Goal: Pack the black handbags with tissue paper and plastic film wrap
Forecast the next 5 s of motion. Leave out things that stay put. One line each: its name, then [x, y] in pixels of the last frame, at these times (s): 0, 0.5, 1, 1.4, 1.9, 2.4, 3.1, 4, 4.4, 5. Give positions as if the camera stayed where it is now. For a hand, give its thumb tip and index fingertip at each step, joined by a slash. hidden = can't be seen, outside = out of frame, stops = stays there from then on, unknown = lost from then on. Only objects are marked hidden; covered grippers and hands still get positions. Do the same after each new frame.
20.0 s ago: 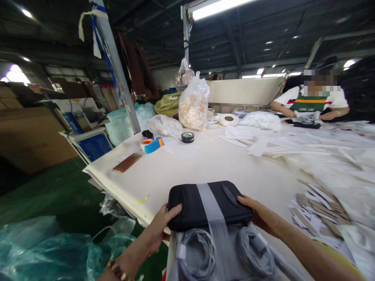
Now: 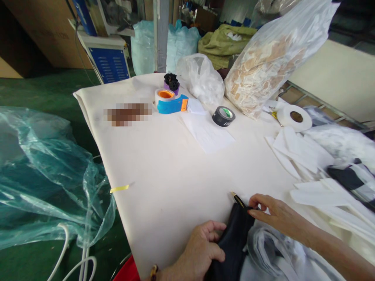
black handbag with tissue-wrapped straps: [251, 250] [251, 244] [267, 252] [269, 255] [269, 254] [264, 250] [263, 249] [259, 248] [257, 247] [255, 250]
left hand: [222, 262]/[228, 230] [223, 235]/[229, 230] [250, 279]/[247, 234] [248, 269]/[249, 245] [252, 263]/[259, 259] [248, 231]/[253, 210] [255, 238]/[249, 220] [254, 236]/[242, 224] [251, 231]/[245, 220] [247, 234]/[243, 226]
right hand: [251, 210]/[251, 210] [252, 211]/[253, 207] [267, 213]/[263, 203] [268, 213]/[266, 203] [267, 212]/[265, 203] [266, 211]/[267, 204] [266, 212]/[266, 206] [261, 212]/[263, 207] [261, 210]/[263, 205] [254, 209]/[258, 206]

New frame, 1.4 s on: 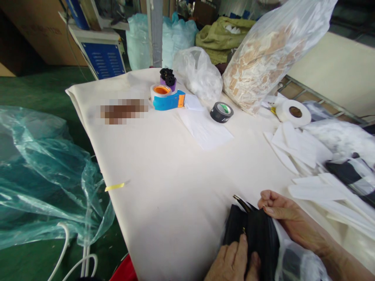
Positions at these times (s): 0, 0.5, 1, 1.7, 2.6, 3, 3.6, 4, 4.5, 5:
black handbag with tissue-wrapped straps: [267, 250] [267, 249] [261, 246] [260, 244] [256, 243] [255, 242] [252, 246] [255, 252] outside outside
left hand: [246, 264]/[247, 240] [250, 259]/[256, 255] [246, 227]/[250, 206] [253, 234]/[247, 216] [252, 231]/[239, 220] [248, 227]/[243, 216] [245, 230]/[241, 222] outside/[244, 280] outside outside
right hand: [266, 209]/[264, 199] [264, 208]/[263, 199] [264, 207]/[265, 200] [263, 208]/[264, 201] [258, 207]/[261, 202] [258, 206]/[260, 200] [252, 205]/[255, 201] [249, 205]/[253, 199] [256, 207]/[259, 198] [259, 195]/[267, 193]

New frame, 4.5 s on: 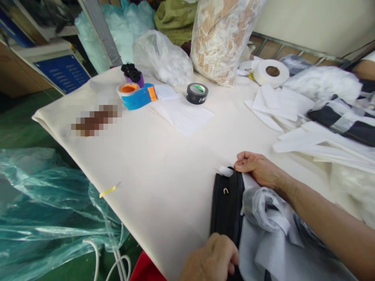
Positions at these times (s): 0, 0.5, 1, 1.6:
black handbag with tissue-wrapped straps: [249, 230] [259, 240] [262, 237] [261, 217]
left hand: outside/[234, 269] [231, 256]/[230, 239] [242, 226]/[232, 230] [240, 220]/[239, 221]
right hand: [235, 170]/[239, 162] [238, 160]/[245, 156] [237, 149]/[237, 155] [230, 154]/[230, 155]

